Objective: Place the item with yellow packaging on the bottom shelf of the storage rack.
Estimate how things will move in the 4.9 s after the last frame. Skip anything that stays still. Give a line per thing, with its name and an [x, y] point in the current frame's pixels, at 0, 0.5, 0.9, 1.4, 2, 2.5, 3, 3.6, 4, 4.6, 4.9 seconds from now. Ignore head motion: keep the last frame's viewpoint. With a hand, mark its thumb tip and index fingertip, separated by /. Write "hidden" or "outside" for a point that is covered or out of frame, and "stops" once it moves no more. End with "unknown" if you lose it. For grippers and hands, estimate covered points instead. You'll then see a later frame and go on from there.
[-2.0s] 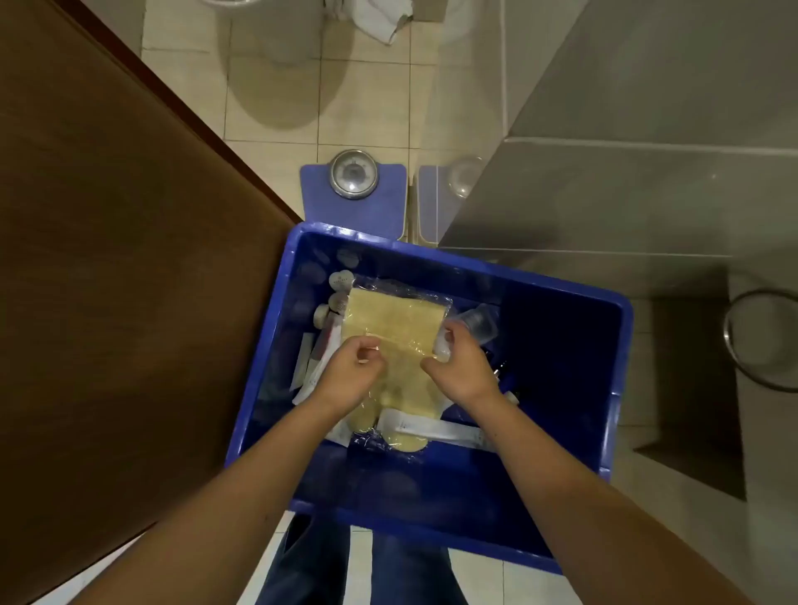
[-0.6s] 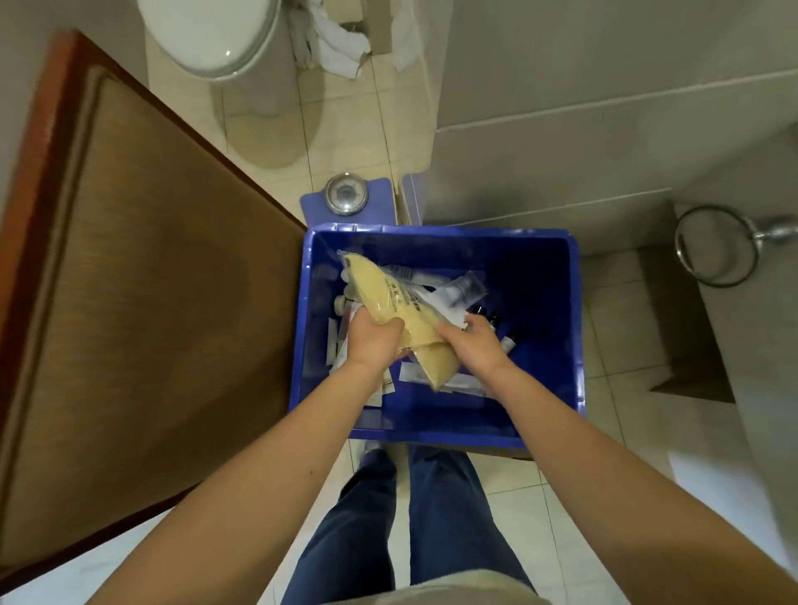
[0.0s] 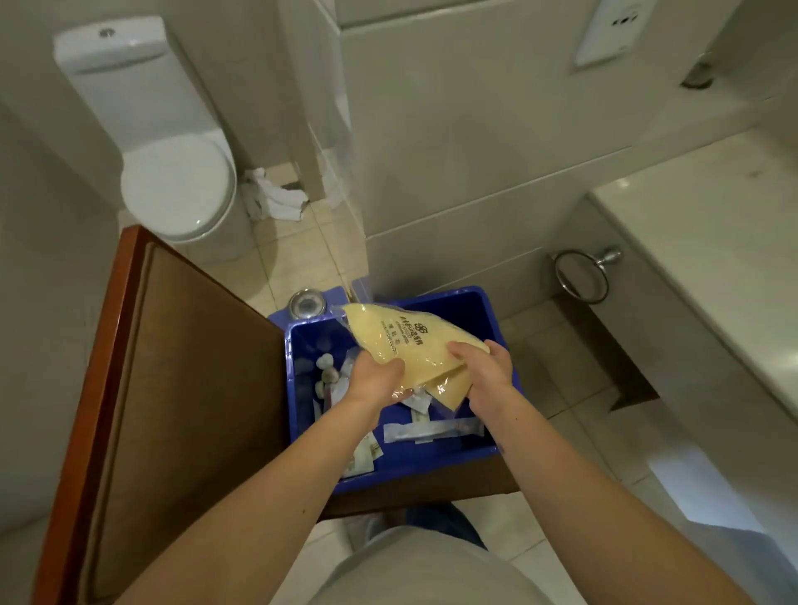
yellow mitts in clear plastic packaging: [411, 349] [492, 361] [596, 409] outside outside outside outside outside outside outside outside
left hand: [401, 365]/[398, 346] [455, 331]/[373, 283] [578, 362]/[518, 321] outside outside outside outside outside outside outside outside
right hand: [445, 345]/[478, 341] [540, 363]/[577, 318] [659, 419]/[713, 362] outside outside outside outside outside outside outside outside

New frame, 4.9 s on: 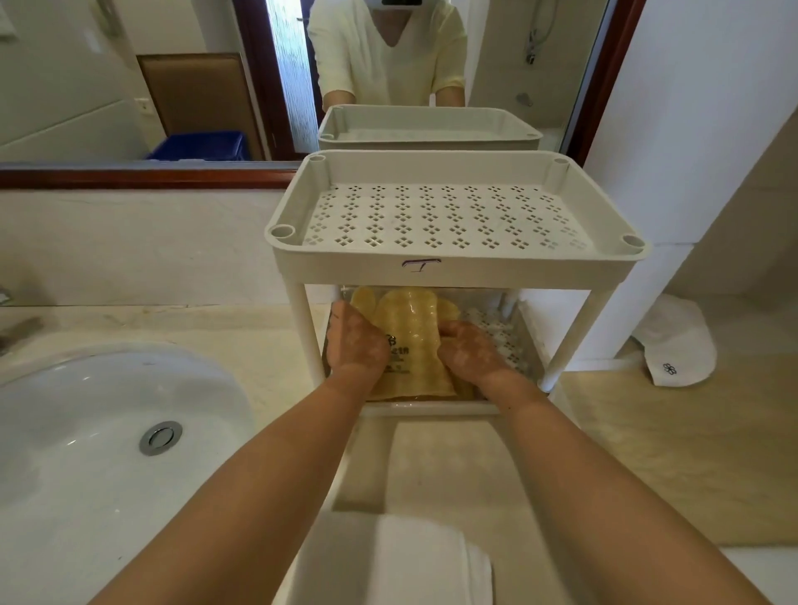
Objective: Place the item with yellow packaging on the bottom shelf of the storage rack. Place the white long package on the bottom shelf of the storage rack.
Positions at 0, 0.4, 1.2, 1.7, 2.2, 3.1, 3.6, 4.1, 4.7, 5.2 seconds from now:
yellow mitts in clear plastic packaging: [409, 346] [416, 350] [396, 351] [387, 346] stops
left hand: [362, 332]/[352, 313] [385, 331]/[364, 277] [409, 387]/[401, 353] [268, 463]/[279, 408] unknown
right hand: [437, 348]/[422, 336] [442, 350]/[447, 317] [439, 385]/[437, 355] [372, 431]/[378, 366] outside unknown

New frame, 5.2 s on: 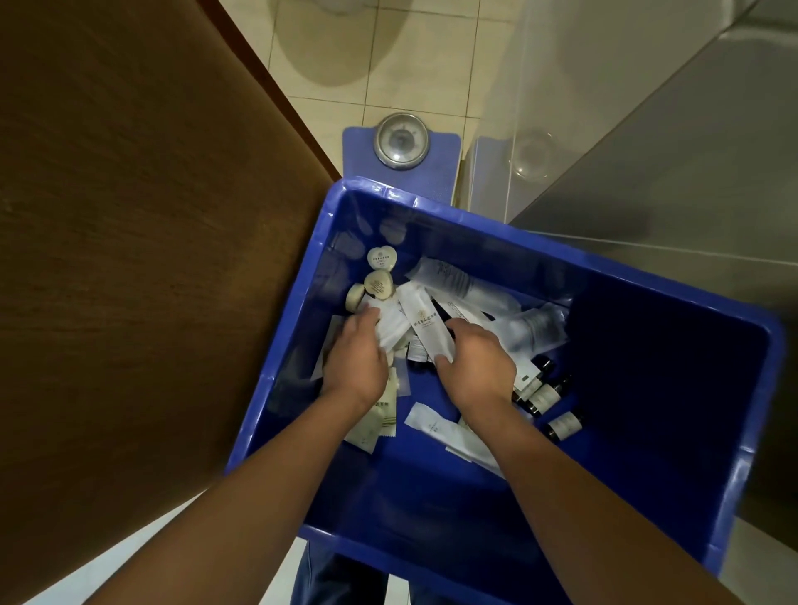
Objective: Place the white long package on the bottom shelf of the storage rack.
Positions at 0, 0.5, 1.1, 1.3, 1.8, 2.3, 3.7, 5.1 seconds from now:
long white package: [389, 324] [385, 340] [474, 418] [600, 515] outside hidden hidden outside
long white package: [430, 331] [444, 374] [569, 526] outside outside hidden hidden outside
left hand: [376, 346]/[377, 306] [378, 367]/[376, 340] [472, 453]/[476, 420] [618, 570]/[622, 509] unknown
right hand: [446, 351]/[451, 323] [444, 360]/[439, 360] [589, 528]/[560, 509] outside unknown

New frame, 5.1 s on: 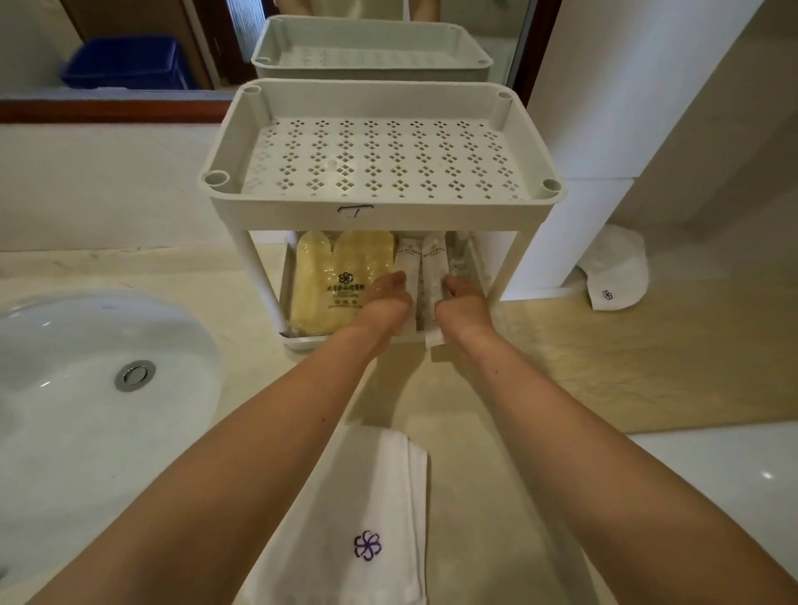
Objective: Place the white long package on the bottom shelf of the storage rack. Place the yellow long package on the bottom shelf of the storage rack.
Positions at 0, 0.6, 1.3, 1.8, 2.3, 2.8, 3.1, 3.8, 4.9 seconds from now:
long white package: [435, 284] [441, 290] [450, 312] hidden hidden hidden hidden hidden hidden
left hand: [399, 302]/[402, 276] [399, 329]/[402, 298] [144, 499]/[163, 454] outside unknown
right hand: [442, 311]/[438, 280] [455, 346]/[450, 299] [264, 479]/[257, 428] outside unknown

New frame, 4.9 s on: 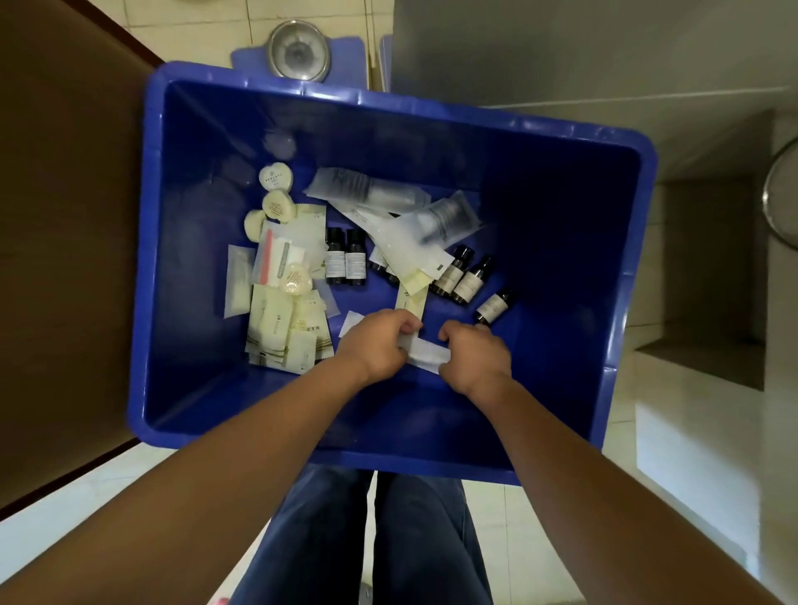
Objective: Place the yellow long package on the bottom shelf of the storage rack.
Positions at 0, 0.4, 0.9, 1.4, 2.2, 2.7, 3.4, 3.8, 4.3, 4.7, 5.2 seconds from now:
long white package: [421, 353] [417, 357] [380, 289] [341, 274] [343, 276] [440, 306] outside outside outside outside outside
long white package: [391, 237] [391, 237] [391, 237] [404, 247] [396, 292] [482, 290] outside outside outside outside outside
left hand: [398, 349]/[417, 324] [409, 361]/[414, 333] [360, 320]/[350, 315] [349, 289]/[349, 282] [391, 282]/[372, 278] [513, 365]/[491, 313] outside outside outside outside outside
right hand: [449, 360]/[444, 333] [440, 363]/[430, 356] [429, 260]/[424, 244] [423, 267]/[431, 251] [416, 306]/[406, 317] [516, 299]/[490, 299] outside unknown

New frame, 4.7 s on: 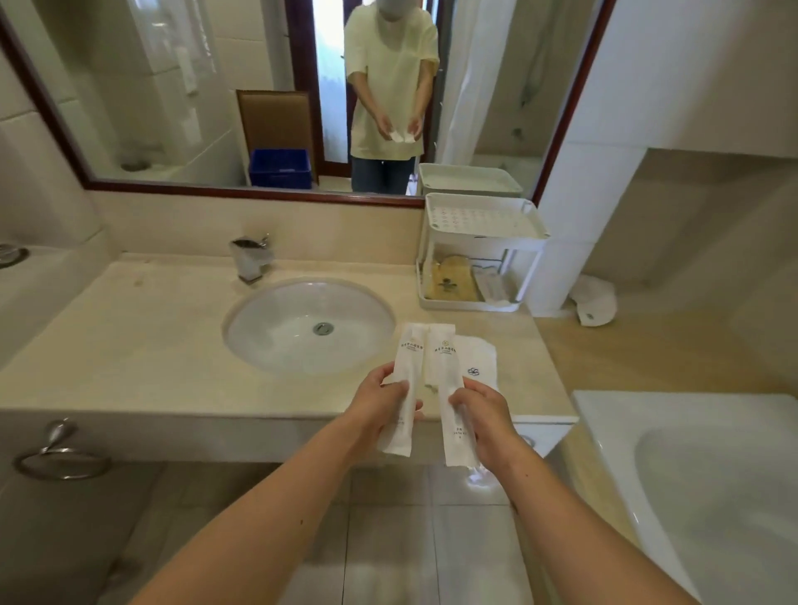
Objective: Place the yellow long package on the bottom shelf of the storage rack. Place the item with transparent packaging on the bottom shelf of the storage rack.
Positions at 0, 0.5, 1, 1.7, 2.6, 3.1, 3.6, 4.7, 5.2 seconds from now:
long white package: [404, 387] [448, 308] [482, 278] [494, 282] [500, 281] [496, 279] [496, 279] hidden hidden
long white package: [451, 394] [486, 315] [511, 280] [516, 281] [516, 282] [513, 280] [513, 280] hidden hidden
left hand: [407, 389]/[406, 368] [455, 313]/[459, 314] [487, 291]/[486, 285] [499, 289]/[483, 281] [494, 300]/[492, 286] [496, 299]/[493, 290] [452, 308]/[445, 304] outside outside
right hand: [455, 406]/[439, 388] [487, 330]/[488, 313] [508, 295]/[508, 286] [513, 295]/[520, 292] [516, 308]/[521, 302] [520, 309]/[522, 302] [469, 306]/[467, 299] outside/[81, 589] outside

